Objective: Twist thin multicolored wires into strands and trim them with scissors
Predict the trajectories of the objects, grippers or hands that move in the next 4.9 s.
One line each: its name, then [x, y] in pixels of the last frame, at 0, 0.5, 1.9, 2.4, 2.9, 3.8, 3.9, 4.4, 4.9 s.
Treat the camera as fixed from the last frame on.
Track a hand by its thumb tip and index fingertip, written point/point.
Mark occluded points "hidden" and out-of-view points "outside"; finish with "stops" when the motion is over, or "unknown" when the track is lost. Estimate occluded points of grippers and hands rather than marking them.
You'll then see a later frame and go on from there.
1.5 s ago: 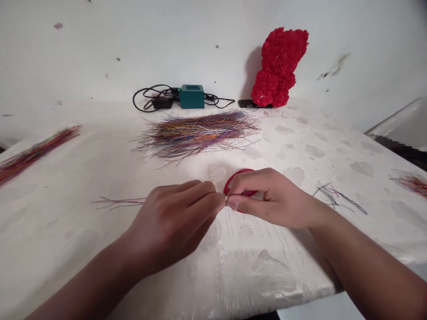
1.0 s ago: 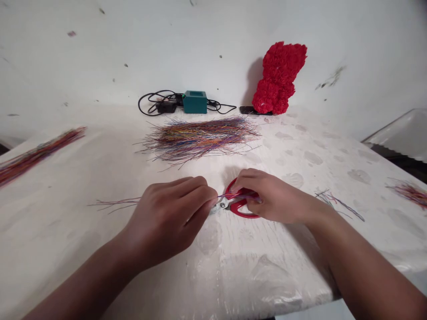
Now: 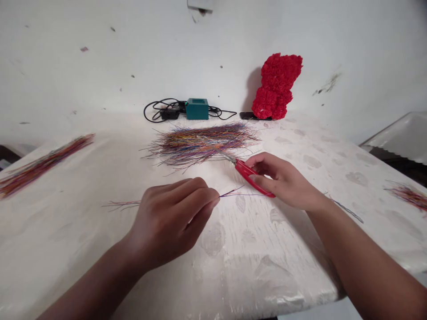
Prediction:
red-handled scissors: [241, 166] [255, 147] [298, 139] [288, 145] [263, 159] [275, 161] [273, 162] [285, 157] [289, 155]
small bunch of thin multicolored wires: [187, 198] [187, 197] [180, 186] [180, 198] [186, 198] [180, 198] stops
left hand: [210, 200]/[214, 205] [209, 199]/[212, 204] [196, 183]/[201, 184] [207, 195]/[206, 201] [210, 196]/[207, 201] [210, 194]/[208, 199] stops
right hand: [251, 179]/[248, 169] [256, 176]/[252, 168] [275, 149]/[278, 161] [268, 153]/[270, 172] [255, 162]/[254, 177] [270, 151]/[257, 172] [264, 155]/[255, 172] [271, 150]/[268, 176] [286, 140]/[273, 172]

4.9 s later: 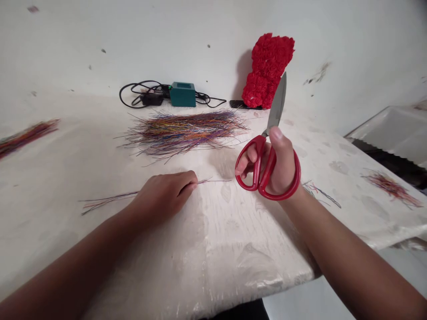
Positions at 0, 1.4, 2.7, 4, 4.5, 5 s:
red-handled scissors: [270, 138] [261, 145] [255, 155] [232, 194] stops
small bunch of thin multicolored wires: [160, 189] [155, 190] [173, 193] [184, 200] stops
left hand: [194, 184]/[192, 190] [193, 183]/[191, 190] [197, 195]/[196, 203] [211, 202]/[213, 205] stops
right hand: [270, 124]/[257, 160] [245, 143]/[251, 169] [231, 171]/[249, 182] [231, 212]/[237, 207] stops

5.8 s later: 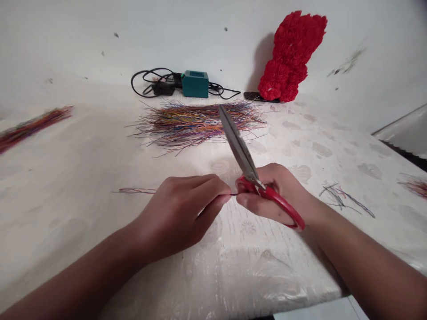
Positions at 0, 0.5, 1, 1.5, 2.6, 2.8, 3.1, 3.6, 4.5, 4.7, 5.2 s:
red-handled scissors: [257, 180] [276, 150] [266, 161] [253, 175] [262, 173] stops
small bunch of thin multicolored wires: [195, 193] [196, 189] [194, 193] hidden [245, 100] [245, 105] [273, 136] [274, 133] [279, 136] [281, 132] [264, 147]
right hand: [244, 204]/[263, 205] [264, 161]/[276, 163] unknown

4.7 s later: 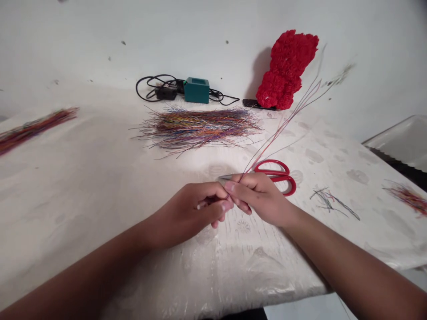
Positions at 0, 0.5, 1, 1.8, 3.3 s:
small bunch of thin multicolored wires: [272, 140] [257, 152] [259, 151] [285, 139] [257, 162]
left hand: [227, 204]/[225, 218] [232, 219]/[244, 221] [228, 216]/[228, 219] [222, 200]/[225, 214] [210, 203]/[186, 213]
right hand: [226, 186]/[239, 208] [223, 199]/[240, 219] [222, 200]/[240, 219] [221, 191]/[239, 211] [252, 152]/[264, 178]

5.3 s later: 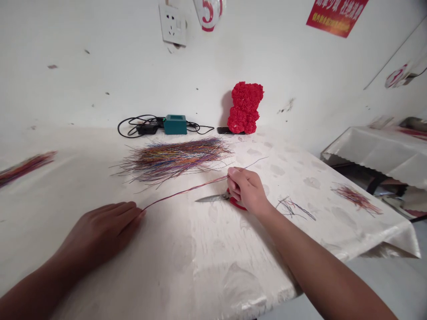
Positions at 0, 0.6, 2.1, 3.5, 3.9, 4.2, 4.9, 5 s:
small bunch of thin multicolored wires: [199, 186] [198, 187] [178, 184] [176, 187] [178, 188] [179, 186] [153, 192] [151, 202]
left hand: [142, 215]/[137, 222] [131, 210]/[137, 203] [207, 190]/[200, 200] [204, 194]/[195, 205] [201, 195]/[195, 207] [200, 194]/[190, 205] [193, 194]/[192, 204] [192, 205]/[194, 214]
right hand: [229, 168]/[237, 189] [224, 172]/[232, 194] [219, 178]/[227, 209] [217, 183]/[217, 203] [219, 184]/[219, 204] [225, 181]/[220, 201] [227, 176]/[227, 184] [227, 179]/[226, 185]

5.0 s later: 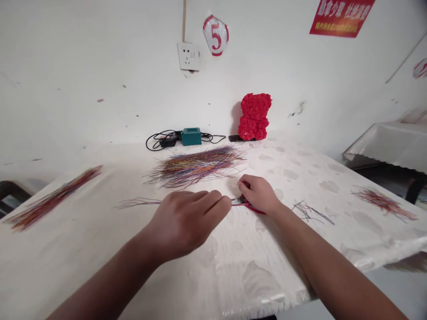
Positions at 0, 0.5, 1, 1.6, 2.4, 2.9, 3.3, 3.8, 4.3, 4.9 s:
red-handled scissors: [243, 201] [243, 201] [241, 201] [245, 196] [274, 172] [231, 200] [212, 229] [211, 225] [220, 219] [221, 222]
small bunch of thin multicolored wires: [183, 203] [180, 206] [176, 209] [175, 211] [181, 209] [181, 205] [169, 203] [163, 204] stops
left hand: [213, 205]/[216, 213] [206, 208]/[207, 211] [204, 208]/[207, 212] [203, 209]/[206, 213] [201, 208]/[205, 212] [197, 204]/[201, 205] [184, 196]/[188, 201] [181, 196]/[186, 205] [177, 199]/[177, 215] [172, 203]/[171, 221]
right hand: [241, 184]/[240, 190] [242, 188]/[243, 192] [257, 202]/[246, 196] [267, 202]/[263, 195] [264, 176]/[267, 178] [227, 220]/[233, 213] [213, 243]/[221, 243] [211, 235]/[230, 237] [221, 231]/[243, 230] [226, 227]/[244, 229]

